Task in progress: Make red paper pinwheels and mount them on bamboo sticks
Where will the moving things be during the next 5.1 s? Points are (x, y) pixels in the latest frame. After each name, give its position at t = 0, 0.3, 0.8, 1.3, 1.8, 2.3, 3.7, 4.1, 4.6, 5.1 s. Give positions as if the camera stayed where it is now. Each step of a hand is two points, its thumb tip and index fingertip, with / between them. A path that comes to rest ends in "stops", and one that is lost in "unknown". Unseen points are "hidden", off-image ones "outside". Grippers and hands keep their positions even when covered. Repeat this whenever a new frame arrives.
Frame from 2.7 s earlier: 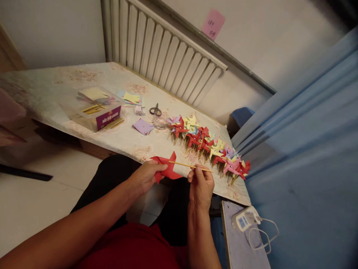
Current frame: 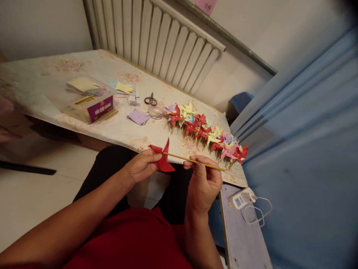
bamboo stick: (193, 161) (191, 160) (191, 159) (190, 160) (190, 159) (190, 159) (191, 160) (191, 161) (196, 167) (179, 174)
left hand: (165, 156)/(170, 151) (165, 157)/(171, 151) (165, 158)/(171, 152) (165, 158)/(171, 153) (166, 159)/(170, 155) (166, 159)/(171, 154) (167, 161)/(169, 158) (167, 161)/(168, 158) (169, 160)/(170, 158) (170, 160)/(169, 160)
right hand: (198, 161)/(198, 161) (197, 160)/(197, 160) (196, 160)/(196, 160) (195, 159)/(196, 159) (195, 159)/(195, 160) (196, 158)/(196, 159) (197, 159)/(197, 160) (197, 158)/(197, 161) (198, 167)/(201, 168) (177, 175)/(175, 173)

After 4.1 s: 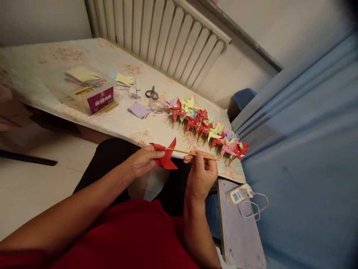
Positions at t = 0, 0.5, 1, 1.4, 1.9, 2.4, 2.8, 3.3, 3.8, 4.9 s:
bamboo stick: (192, 154) (197, 160) (180, 166) (174, 167) (172, 168) (171, 168) (170, 168) (170, 169) (176, 168) (191, 162)
right hand: (198, 152)/(197, 154) (199, 160)/(202, 161) (178, 167)/(177, 165) (173, 169)/(171, 167) (171, 171)/(169, 168) (170, 171)/(167, 167) (169, 172)/(166, 169) (168, 173)/(165, 168) (176, 170)/(174, 168) (194, 164)/(196, 165)

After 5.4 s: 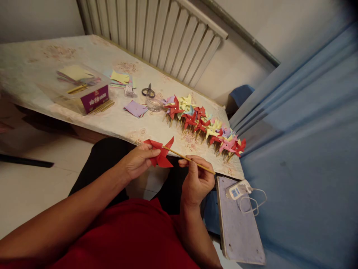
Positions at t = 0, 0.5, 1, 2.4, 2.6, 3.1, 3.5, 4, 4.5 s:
bamboo stick: (188, 160) (187, 159) (188, 159) (184, 158) (184, 159) (191, 159) (189, 163) (182, 166) (181, 168)
left hand: (164, 152)/(167, 149) (166, 153)/(167, 150) (166, 154)/(167, 151) (166, 155)/(167, 151) (166, 155)/(166, 151) (164, 153)/(162, 150) (162, 153)/(159, 152) stops
right hand: (192, 160)/(193, 162) (190, 160)/(192, 161) (191, 158)/(193, 159) (185, 156)/(187, 158) (185, 157)/(186, 159) (198, 157)/(197, 160) (195, 158)/(192, 155) (187, 157)/(182, 155) (183, 158)/(182, 154)

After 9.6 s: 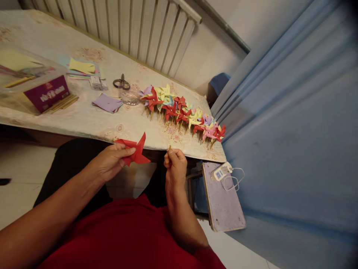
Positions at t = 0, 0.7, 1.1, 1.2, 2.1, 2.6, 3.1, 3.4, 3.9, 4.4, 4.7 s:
red paper pinwheel: (135, 150) (135, 150) (135, 150) (135, 150) (141, 134) (146, 112) (141, 106) (142, 107) (145, 109) stops
bamboo stick: (169, 157) (168, 156) (169, 156) (169, 156) (163, 140) (160, 121) (155, 110) (156, 111) (156, 114) stops
left hand: (139, 151)/(137, 150) (139, 152)/(139, 150) (139, 152)/(139, 150) (139, 152)/(139, 150) (145, 133)/(144, 134) (149, 111)/(149, 112) (145, 105)/(146, 106) (146, 107)/(146, 108) (148, 110)/(148, 110) (148, 113)/(145, 113) (148, 112)/(146, 112)
right hand: (170, 149)/(170, 154) (169, 150)/(169, 151) (169, 149)/(169, 155) (169, 149)/(169, 155) (164, 135)/(164, 140) (159, 118)/(160, 123) (155, 107)/(155, 111) (156, 108)/(157, 113) (156, 111)/(156, 115) stops

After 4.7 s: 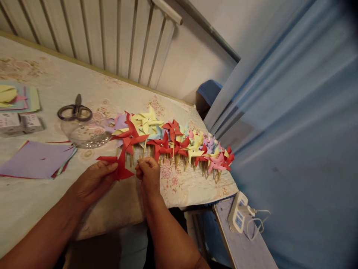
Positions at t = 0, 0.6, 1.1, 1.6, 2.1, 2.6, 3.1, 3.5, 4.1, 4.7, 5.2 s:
red paper pinwheel: (119, 166) (116, 166) (116, 166) (117, 167) (117, 168) (117, 168) (117, 168) (118, 168) (117, 168) (118, 169) (97, 176)
bamboo stick: (140, 164) (139, 165) (140, 164) (142, 165) (144, 167) (144, 167) (145, 168) (145, 169) (145, 169) (135, 180) (114, 189)
right hand: (140, 160)/(141, 165) (139, 161)/(140, 166) (140, 160)/(141, 166) (142, 160)/(144, 167) (144, 160)/(145, 166) (145, 162)/(146, 164) (146, 161)/(147, 164) (146, 160)/(147, 165) (146, 161)/(147, 165) (134, 166)/(136, 162) (110, 175)/(114, 171)

